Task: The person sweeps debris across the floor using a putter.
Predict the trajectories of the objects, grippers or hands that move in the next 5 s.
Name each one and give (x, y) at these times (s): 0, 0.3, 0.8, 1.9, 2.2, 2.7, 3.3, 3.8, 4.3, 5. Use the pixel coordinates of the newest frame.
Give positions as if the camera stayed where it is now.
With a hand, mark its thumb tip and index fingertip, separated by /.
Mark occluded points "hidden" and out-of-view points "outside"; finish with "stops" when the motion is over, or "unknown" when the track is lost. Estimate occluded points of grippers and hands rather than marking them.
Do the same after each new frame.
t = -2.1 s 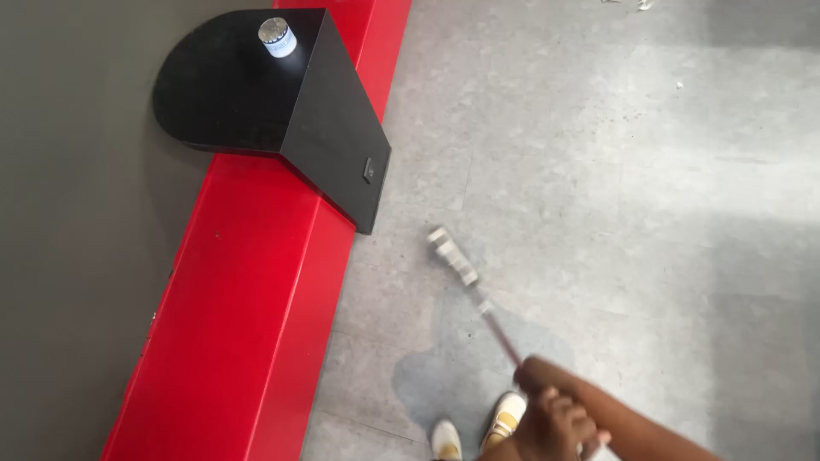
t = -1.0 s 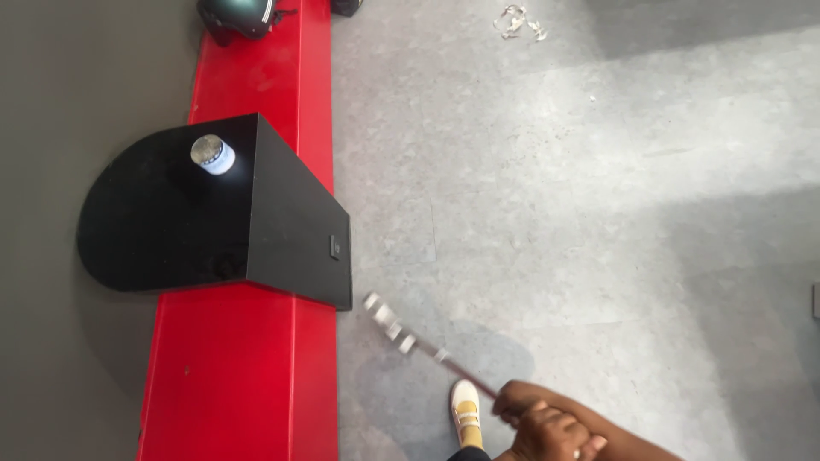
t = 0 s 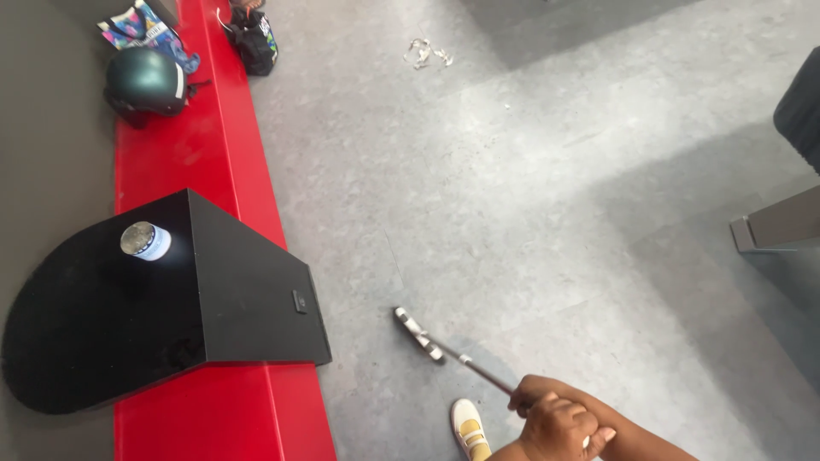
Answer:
long-handled broom with white head: (463, 359) (517, 307) (661, 410) (521, 270) (566, 341) (522, 265) (658, 414) (618, 284) (714, 346) (684, 284)
left hand: (607, 432)/(579, 439) (618, 439)/(588, 438) outside (551, 386)/(531, 379) (553, 407)/(528, 401) (552, 374)/(535, 366) outside/(611, 452) (668, 408)/(642, 386) (731, 400)/(698, 391) (724, 385)/(684, 366)
right hand: (507, 403)/(519, 412) (528, 371)/(540, 383) (627, 451)/(617, 430) (501, 323)/(507, 335) (521, 361)/(521, 372) (503, 307)/(508, 317) (587, 414)/(583, 425) (588, 344)/(577, 341) (640, 365)/(631, 367) (633, 335)/(628, 344)

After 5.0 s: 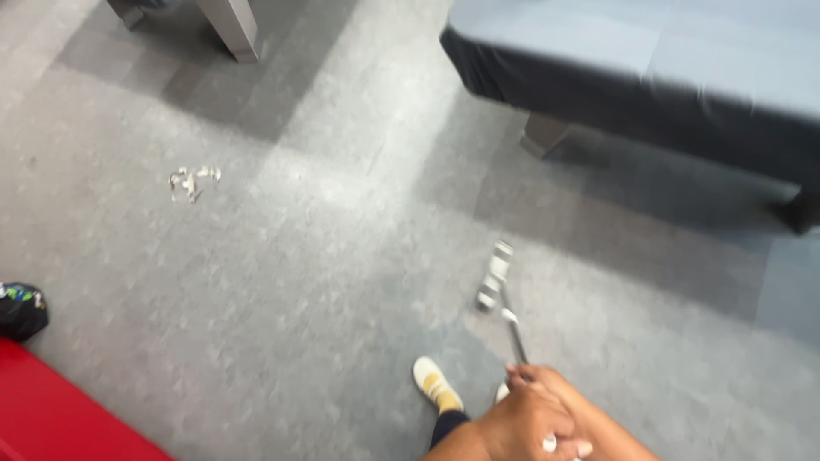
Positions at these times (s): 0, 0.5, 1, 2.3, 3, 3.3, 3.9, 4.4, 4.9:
long-handled broom with white head: (507, 314) (436, 289) (418, 268) (425, 220) (314, 240) (317, 334) (318, 250) (328, 309) (289, 302)
left hand: (579, 444)/(545, 439) (466, 361)/(443, 372) (478, 371)/(457, 374) (450, 250)/(440, 266) (420, 245)/(412, 258) (409, 257)/(412, 274) (379, 210)/(378, 227) (415, 244)/(416, 261) (353, 248)/(355, 263)
right hand: (514, 366)/(515, 380) (431, 332)/(437, 340) (444, 319)/(443, 328) (439, 261)/(438, 269) (378, 281)/(387, 278) (377, 323)/(381, 327) (372, 259)/(375, 257) (398, 303)/(391, 300) (343, 295)/(346, 292)

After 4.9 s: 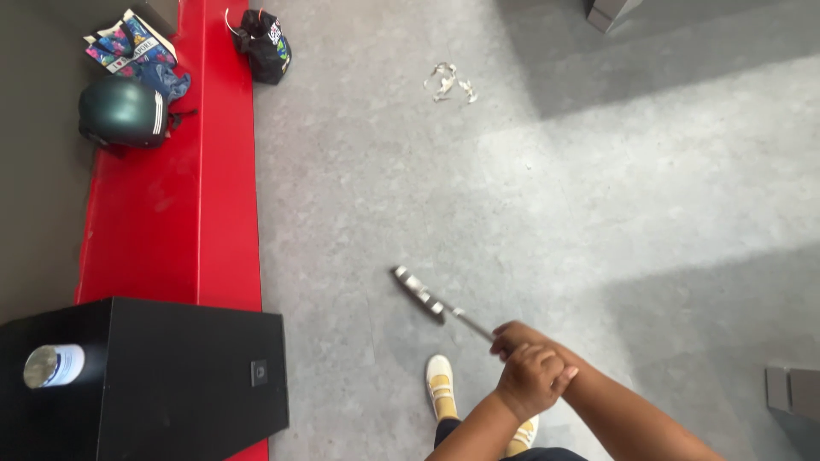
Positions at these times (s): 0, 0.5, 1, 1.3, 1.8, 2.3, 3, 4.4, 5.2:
long-handled broom with white head: (456, 311) (385, 299) (397, 248) (395, 241) (376, 242) (458, 185) (542, 263) (466, 143) (528, 145)
left hand: (573, 368)/(555, 373) (503, 385)/(477, 390) (468, 298)/(452, 304) (448, 329)/(428, 331) (450, 288)/(435, 293) (503, 258)/(484, 261) (542, 272)/(519, 273) (470, 202)/(451, 200) (509, 170)/(490, 171)
right hand: (493, 347)/(495, 343) (431, 358)/(429, 341) (427, 290)/(431, 292) (414, 303)/(419, 289) (408, 289)/(414, 279) (463, 241)/(467, 239) (520, 280)/(505, 279) (453, 191)/(450, 199) (489, 186)/(480, 189)

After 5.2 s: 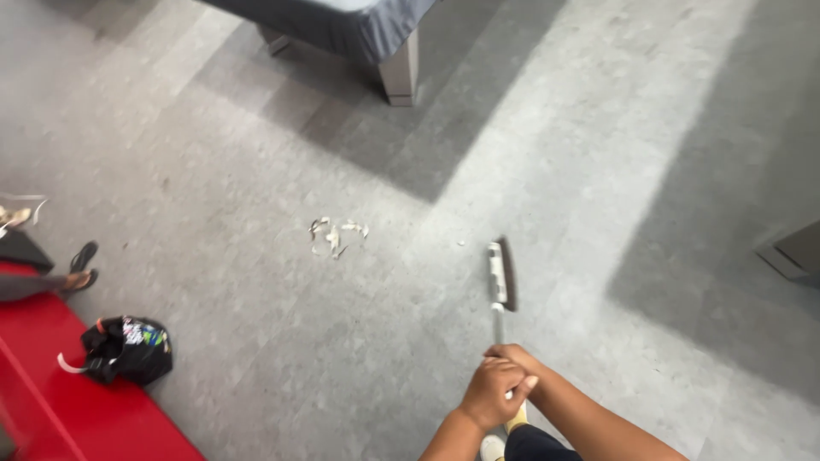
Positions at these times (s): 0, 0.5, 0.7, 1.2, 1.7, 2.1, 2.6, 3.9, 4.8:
long-handled broom with white head: (497, 305) (484, 276) (522, 268) (409, 271) (449, 259) (347, 252) (385, 293) outside outside
left hand: (535, 379)/(516, 390) (562, 379)/(531, 383) (557, 335)/(536, 351) (492, 312)/(479, 331) (472, 314)/(454, 331) (398, 302)/(387, 316) (370, 343)/(351, 357) outside outside
right hand: (488, 353)/(481, 359) (505, 339)/(498, 347) (517, 319)/(509, 322) (440, 311)/(450, 319) (452, 309)/(449, 316) (372, 295)/(375, 302) (377, 333)/(376, 343) outside outside

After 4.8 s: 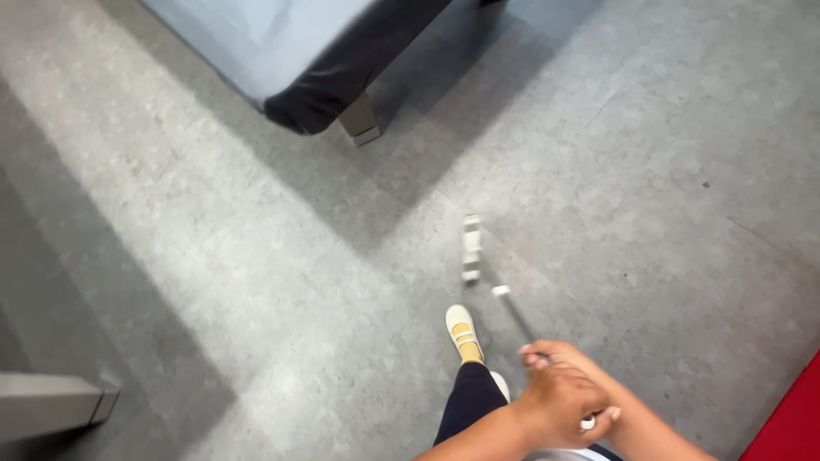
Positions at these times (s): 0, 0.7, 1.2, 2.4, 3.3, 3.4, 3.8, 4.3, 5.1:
long-handled broom with white head: (500, 291) (417, 237) (571, 178) (556, 140) (571, 71) (535, 74) (564, 22) (548, 17) (482, 18)
left hand: (607, 411)/(582, 415) (515, 279)/(498, 289) (590, 219)/(576, 229) (643, 170)/(630, 182) (642, 89)/(625, 105) (626, 86)/(610, 102) (668, 35)/(646, 53) (642, 13)/(630, 25) outside/(556, 7)
right hand: (525, 352)/(532, 360) (446, 280)/(454, 283) (544, 231)/(553, 236) (550, 201)/(565, 203) (569, 130)/(582, 130) (545, 135)/(556, 133) (583, 84)/(596, 85) (561, 73)/(571, 72) (505, 81)/(512, 79)

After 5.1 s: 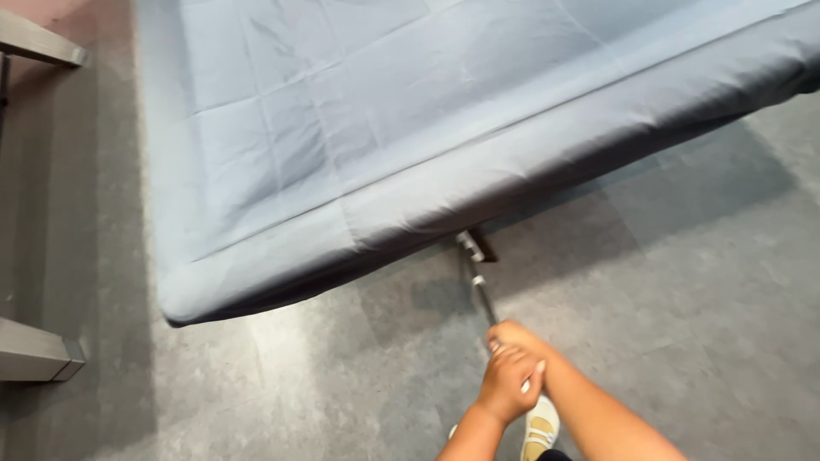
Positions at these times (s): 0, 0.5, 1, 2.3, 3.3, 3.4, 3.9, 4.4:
long-handled broom with white head: (478, 279) (381, 404) (482, 355) outside outside outside outside outside
left hand: (542, 364)/(535, 372) outside outside outside outside outside outside outside
right hand: (488, 339)/(494, 346) (428, 438)/(436, 446) (505, 420)/(512, 426) (815, 381)/(794, 362) outside outside outside outside

